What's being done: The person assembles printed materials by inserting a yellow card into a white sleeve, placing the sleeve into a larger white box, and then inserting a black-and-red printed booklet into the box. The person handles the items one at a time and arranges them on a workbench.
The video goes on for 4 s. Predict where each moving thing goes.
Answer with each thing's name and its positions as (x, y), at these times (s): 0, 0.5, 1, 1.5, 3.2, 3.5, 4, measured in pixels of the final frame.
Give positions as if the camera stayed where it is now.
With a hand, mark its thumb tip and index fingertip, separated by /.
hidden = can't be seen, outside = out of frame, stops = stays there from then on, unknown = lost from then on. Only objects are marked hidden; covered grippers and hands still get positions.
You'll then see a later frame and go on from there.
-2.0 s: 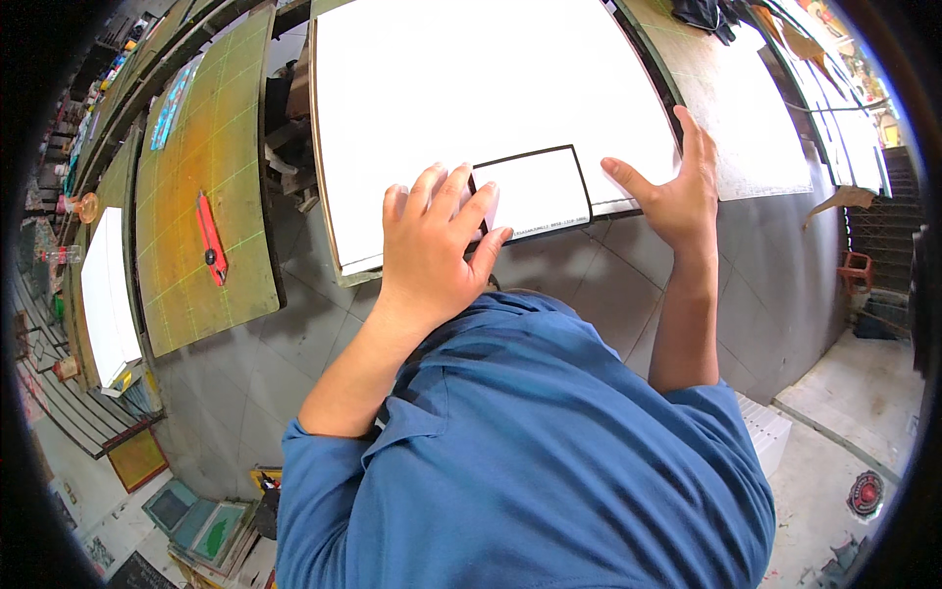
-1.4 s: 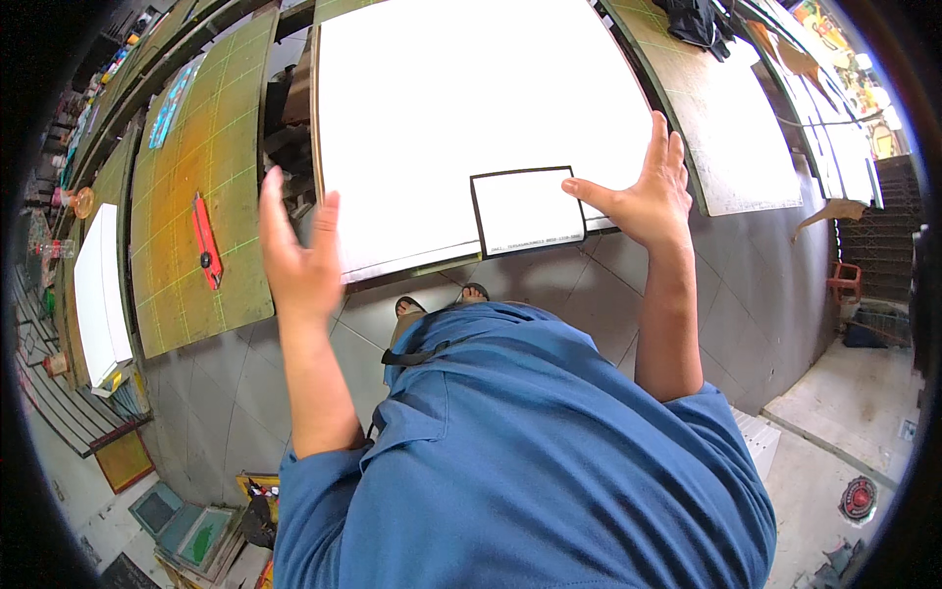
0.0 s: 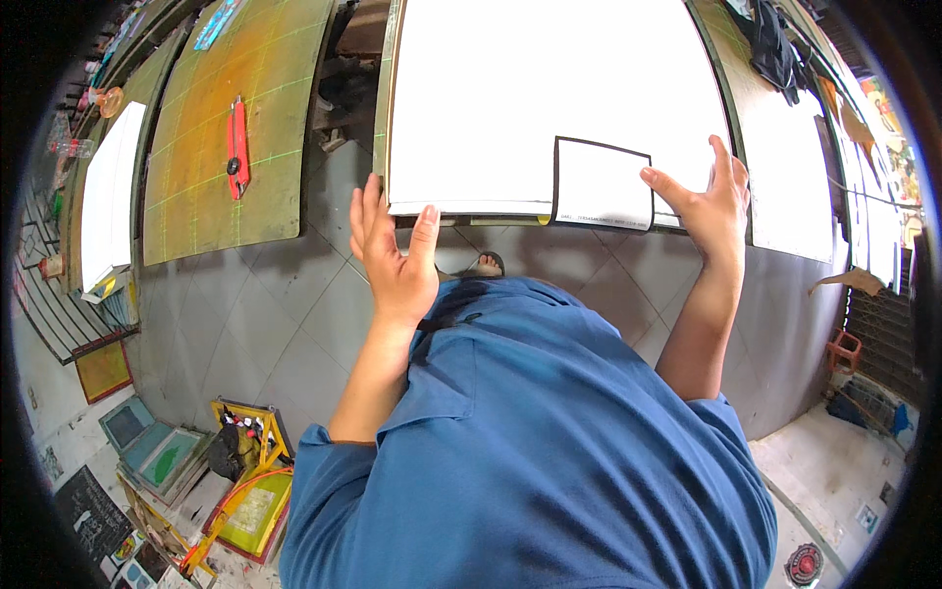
white box with black-bordered label flap: (548, 88) (542, 65) (555, 86) (539, 103) (554, 161) (544, 161) (276, 333)
left hand: (425, 212)/(388, 181) (350, 185)/(390, 146) (438, 186)/(457, 180) (478, 230)/(461, 215) (489, 258)/(503, 226) (482, 308)/(479, 255) (355, 445)/(343, 408)
right hand: (647, 179)/(720, 141) (671, 153)/(729, 132) (659, 169)/(726, 139) (645, 196)/(718, 161) (700, 253)/(669, 234) (701, 257)/(666, 217) (574, 352)/(517, 265)

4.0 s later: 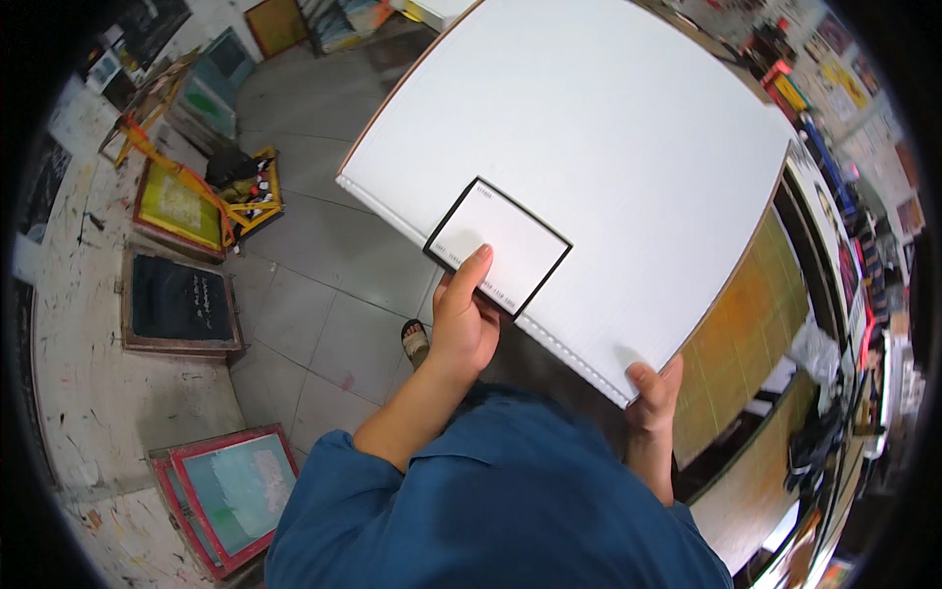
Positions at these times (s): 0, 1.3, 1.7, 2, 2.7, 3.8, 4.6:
white box with black-bordered label flap: (574, 177) (298, 2) outside outside outside outside outside
white box with black-bordered label flap: (439, 9) (490, 9) (513, 6) (520, 7) (469, 9) (469, 9) hidden
left hand: (478, 250)/(492, 238) (242, 64)/(251, 62) (319, 16)/(330, 16) outside outside outside outside
right hand: (634, 367)/(637, 320) outside (451, 4)/(462, 8) (465, 8)/(476, 10) (479, 7)/(505, 7) (494, 4)/(511, 14) (392, 1)/outside

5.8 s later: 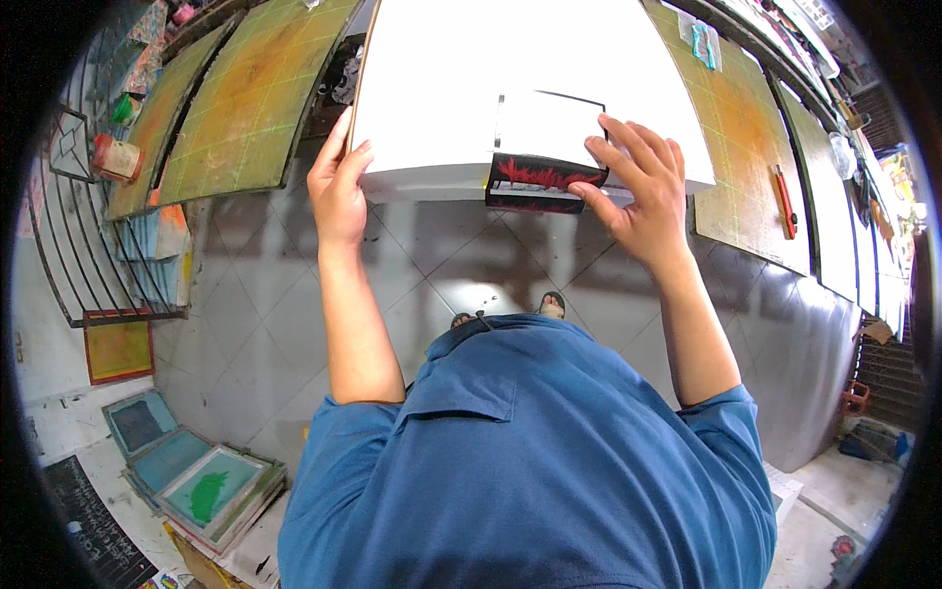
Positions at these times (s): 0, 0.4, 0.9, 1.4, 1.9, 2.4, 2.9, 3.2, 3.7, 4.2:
white box with black-bordered label flap: (515, 74) (537, 72) (536, 71) (559, 76) (553, 85) (535, 84) (523, 64) (515, 71) stops
left hand: (367, 144)/(355, 109) (356, 144)/(352, 108) (350, 148)/(339, 127) (545, 189)/(515, 140) (538, 184)/(486, 125) (539, 190)/(484, 126) (533, 189)/(462, 126) (378, 207)/(352, 211) (324, 173)/(353, 137) (469, 218)/(486, 208)
right hand: (578, 188)/(592, 144) (575, 196)/(591, 153) (585, 184)/(590, 144) (701, 176)/(733, 155) (705, 208)/(679, 187) (698, 214)/(672, 195) (703, 219)/(678, 207) (713, 219)/(694, 196) (700, 214)/(686, 198) (695, 227)/(709, 208)

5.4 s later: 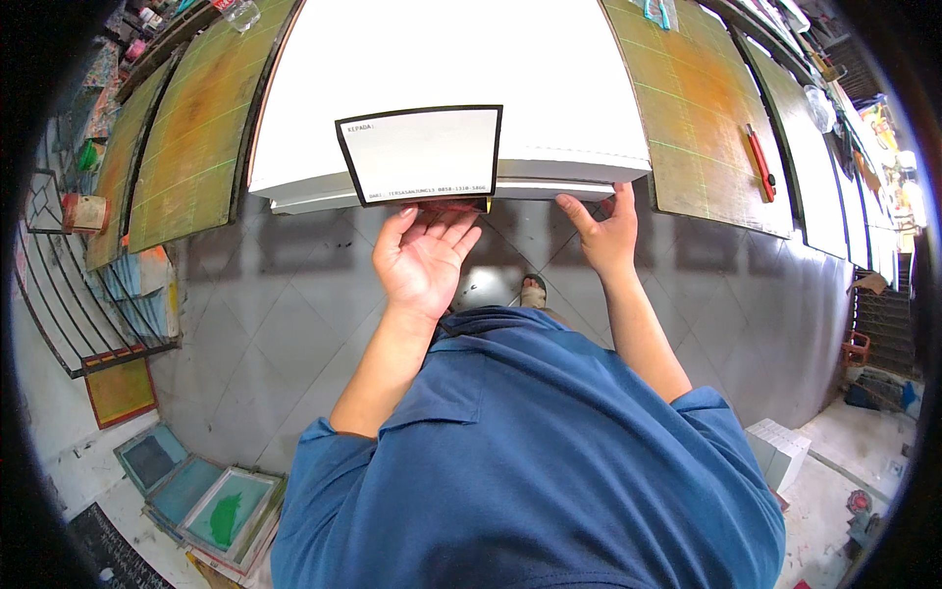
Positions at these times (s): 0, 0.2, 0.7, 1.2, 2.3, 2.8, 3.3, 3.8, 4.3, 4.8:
white box with black-bordered label flap: (449, 74) (448, 71) (455, 75) (444, 72) (437, 69) (460, 41) (460, 41) (460, 41) hidden hidden
left hand: (401, 209)/(448, 197) (398, 209)/(448, 197) (399, 210)/(446, 198) (401, 205)/(441, 200) (395, 182)/(397, 197) (468, 222)/(475, 217) (674, 294)/(657, 295) (622, 282)/(610, 269) (788, 348)/(780, 343) (782, 314)/(777, 305)
right hand: (558, 202)/(598, 168) (574, 210)/(609, 183) (598, 199)/(608, 194) (599, 199)/(608, 200) (607, 210)/(611, 208) (630, 278)/(636, 278) (716, 415)/(717, 413) (711, 423)/(707, 423) (684, 470)/(679, 467) (761, 436)/(759, 438)

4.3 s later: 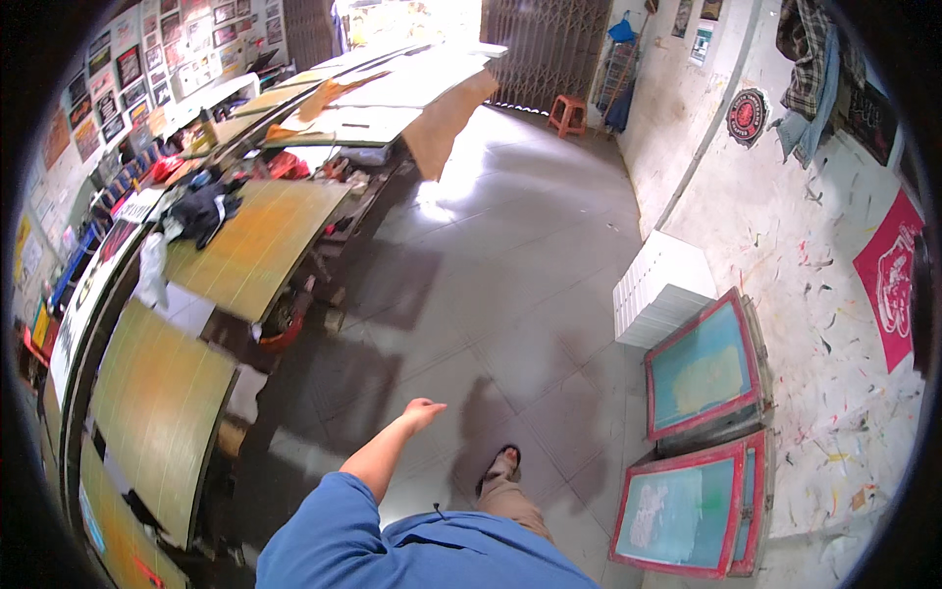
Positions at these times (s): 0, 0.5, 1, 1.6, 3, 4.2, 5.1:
white box with black-and-red sticker: hidden hidden (485, 46) (485, 46) (485, 46) (492, 44) (526, 66)
left hand: (443, 406)/(435, 412) (422, 356)/(407, 364) (477, 241)/(467, 249) (532, 172)/(522, 180) (498, 64)/(500, 69) (510, 54)/(507, 55) (561, 77)/(557, 81)
right hand: (578, 568)/(572, 572) (611, 383)/(613, 385) (607, 287)/(608, 290) (618, 212)/(619, 214) (548, 90)/(549, 92) (508, 45)/(503, 49) (508, 63)/(504, 68)

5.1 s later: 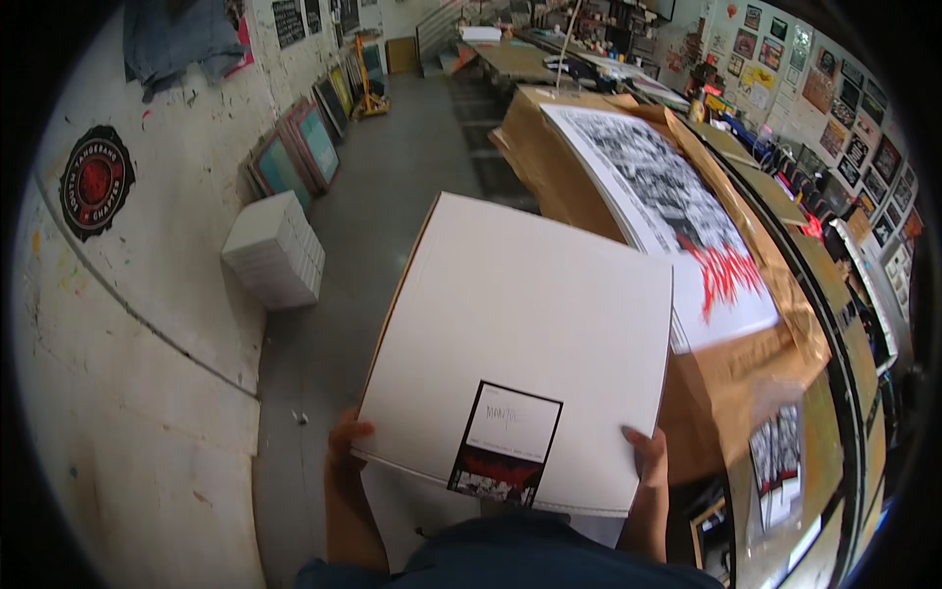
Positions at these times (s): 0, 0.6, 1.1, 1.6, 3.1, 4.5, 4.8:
white box with black-and-red sticker: (523, 346) (422, 138) (430, 94) (413, 69) (431, 30) (486, 23) (480, 26)
left hand: (359, 421)/(379, 403) (335, 200)/(347, 202) (373, 126)/(377, 126) (364, 98)/(366, 99) (401, 36)/(409, 37) (460, 31)/(464, 28) (461, 30)/(464, 28)
right hand: (626, 434)/(620, 411) (491, 165)/(488, 170) (476, 114)/(474, 118) (447, 79)/(445, 81) (451, 37)/(453, 38) (470, 21)/(472, 22) (473, 21)/(474, 23)

